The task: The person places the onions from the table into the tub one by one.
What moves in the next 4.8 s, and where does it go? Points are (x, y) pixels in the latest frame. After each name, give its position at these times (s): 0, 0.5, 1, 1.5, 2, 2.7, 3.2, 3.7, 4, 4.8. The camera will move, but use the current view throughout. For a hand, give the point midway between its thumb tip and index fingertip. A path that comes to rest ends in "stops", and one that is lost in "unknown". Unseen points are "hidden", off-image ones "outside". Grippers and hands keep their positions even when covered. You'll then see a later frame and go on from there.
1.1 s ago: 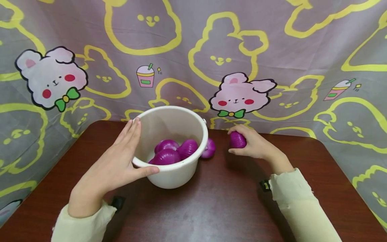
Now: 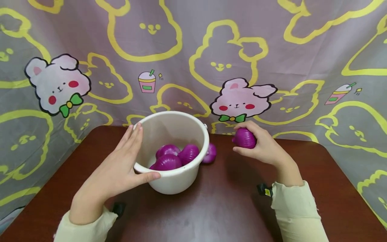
purple onion: (245, 138) (247, 135) (248, 133) (243, 124) (231, 121) (214, 122) (196, 122) (180, 124) (180, 125) (179, 137)
right hand: (234, 139) (236, 136) (237, 133) (232, 125) (220, 121) (204, 123) (184, 123) (168, 125) (168, 127) (173, 125)

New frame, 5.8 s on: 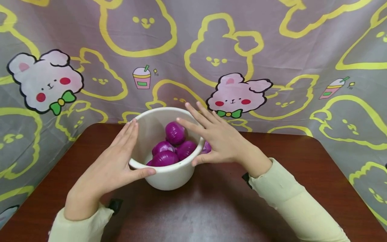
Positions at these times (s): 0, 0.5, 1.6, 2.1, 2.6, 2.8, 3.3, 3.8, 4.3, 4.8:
right hand: (184, 141) (195, 143) (205, 142) (202, 147) (201, 151) (201, 150) (201, 151) (202, 151) (203, 151) (205, 148)

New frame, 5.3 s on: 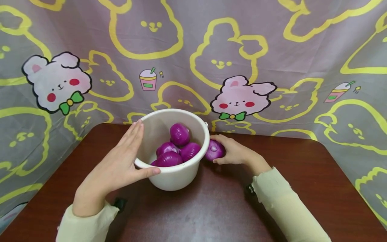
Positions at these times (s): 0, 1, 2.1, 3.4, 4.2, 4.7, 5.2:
purple onion: (214, 151) (220, 150) (235, 141) (238, 138) (220, 140) (206, 137) (188, 132)
right hand: (210, 150) (217, 150) (232, 143) (235, 140) (217, 143) (202, 139) (185, 134)

